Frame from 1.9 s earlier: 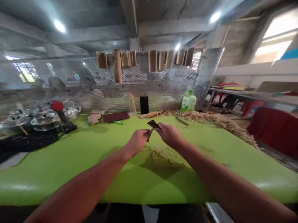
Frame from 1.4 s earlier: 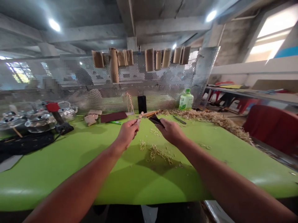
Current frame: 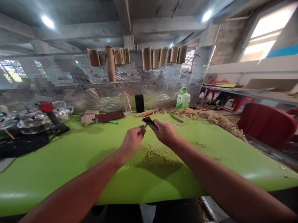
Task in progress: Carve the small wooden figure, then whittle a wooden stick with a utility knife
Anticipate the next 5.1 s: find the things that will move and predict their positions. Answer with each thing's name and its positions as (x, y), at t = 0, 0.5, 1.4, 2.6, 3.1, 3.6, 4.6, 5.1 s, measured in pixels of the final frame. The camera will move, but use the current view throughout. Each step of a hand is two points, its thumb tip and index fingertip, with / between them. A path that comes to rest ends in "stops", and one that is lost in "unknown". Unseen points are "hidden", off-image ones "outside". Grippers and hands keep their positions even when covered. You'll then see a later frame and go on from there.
small carved wooden figure: (144, 128) (137, 120) (142, 125) (140, 126) (150, 135) (140, 126) (146, 130) (138, 123)
left hand: (147, 129)/(145, 135) (139, 122)/(138, 128) (144, 127)/(143, 134) (141, 126)/(139, 133) (150, 135)/(150, 141) (142, 127)/(140, 135) (150, 132)/(147, 140) (141, 124)/(139, 131)

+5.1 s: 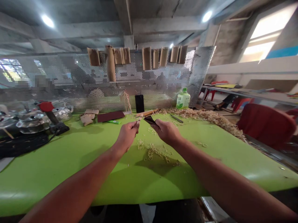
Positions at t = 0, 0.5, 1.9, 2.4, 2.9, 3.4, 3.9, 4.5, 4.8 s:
small carved wooden figure: (138, 122) (141, 124) (142, 123) (141, 125) (142, 127) (140, 123) (143, 127) (143, 127) (132, 117)
left hand: (141, 123)/(139, 131) (143, 125)/(141, 132) (146, 126)/(143, 126) (144, 124)/(141, 133) (145, 126)/(144, 132) (142, 124)/(140, 131) (146, 127)/(144, 135) (146, 128)/(144, 135) (136, 120)/(136, 124)

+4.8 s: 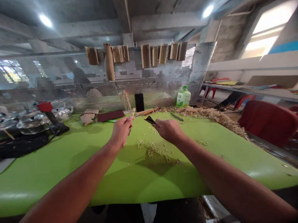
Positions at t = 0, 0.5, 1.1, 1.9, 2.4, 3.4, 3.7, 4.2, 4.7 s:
small carved wooden figure: (131, 116) (147, 130) (136, 122) (141, 126) (142, 126) (147, 130) (143, 128) (138, 120) (148, 131)
left hand: (136, 120)/(136, 123) (149, 132)/(146, 140) (138, 122)/(137, 128) (142, 127)/(140, 135) (142, 125)/(140, 133) (148, 132)/(144, 140) (145, 127)/(141, 136) (139, 122)/(139, 126) (148, 133)/(147, 140)

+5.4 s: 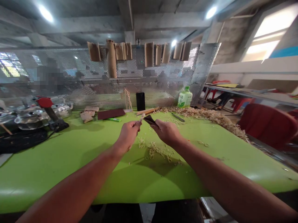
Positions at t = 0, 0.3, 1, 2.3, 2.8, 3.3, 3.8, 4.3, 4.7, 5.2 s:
small carved wooden figure: (140, 123) (143, 125) (144, 125) (123, 108) (138, 122) (136, 121) (143, 116) stops
folded dark sandpaper: (150, 120) (151, 121) (154, 117) (153, 121) (159, 116) (154, 122) (145, 135) (144, 134) (144, 135) (143, 137)
left hand: (141, 121)/(139, 128) (145, 124)/(142, 131) (145, 127)/(143, 134) (128, 110)/(129, 114) (142, 117)/(141, 121) (139, 117)/(136, 111) (147, 124)/(148, 126) (148, 126)/(149, 129) (148, 126)/(149, 130) (146, 122)/(149, 122)
right hand: (152, 125)/(156, 128) (153, 125)/(156, 128) (153, 123)/(156, 126) (155, 125)/(157, 128) (156, 120)/(158, 123) (155, 127)/(150, 125) (145, 141)/(139, 138) (145, 141)/(140, 140) (145, 143)/(140, 140) (145, 145)/(137, 141)

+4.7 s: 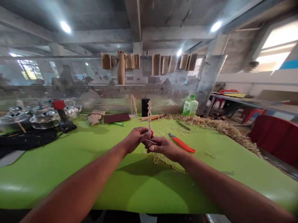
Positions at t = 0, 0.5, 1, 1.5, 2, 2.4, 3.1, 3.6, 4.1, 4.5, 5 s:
small carved wooden figure: (149, 121) (148, 122) (146, 122) (155, 132) (150, 124) (149, 124) (150, 129) (151, 133) (149, 135) stops
folded dark sandpaper: (148, 141) (147, 143) (159, 126) (159, 123) (159, 124) (158, 123) (153, 127) (152, 130) (151, 130) (149, 127) (149, 130)
left hand: (153, 133)/(153, 137) (150, 128)/(154, 129) (149, 125)/(144, 130) (158, 135)/(159, 134) (153, 131)/(153, 133) (152, 131)/(152, 130) (154, 133)/(153, 134) (154, 136)/(153, 138) (151, 136)/(151, 141) stops
right hand: (149, 150)/(144, 146) (149, 152)/(141, 147) (157, 132)/(158, 134) (160, 128)/(164, 132) (159, 129)/(163, 134) (160, 130)/(162, 134) (155, 130)/(159, 134) (154, 134)/(157, 138) (152, 134)/(156, 138) (151, 130)/(153, 135) (150, 133)/(153, 137)

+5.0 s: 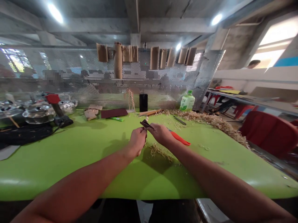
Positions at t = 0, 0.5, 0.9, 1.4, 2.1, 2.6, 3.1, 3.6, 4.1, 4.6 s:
folded dark sandpaper: (147, 125) (148, 123) (148, 126) (150, 119) (147, 125) (149, 121) (150, 120) (149, 123) stops

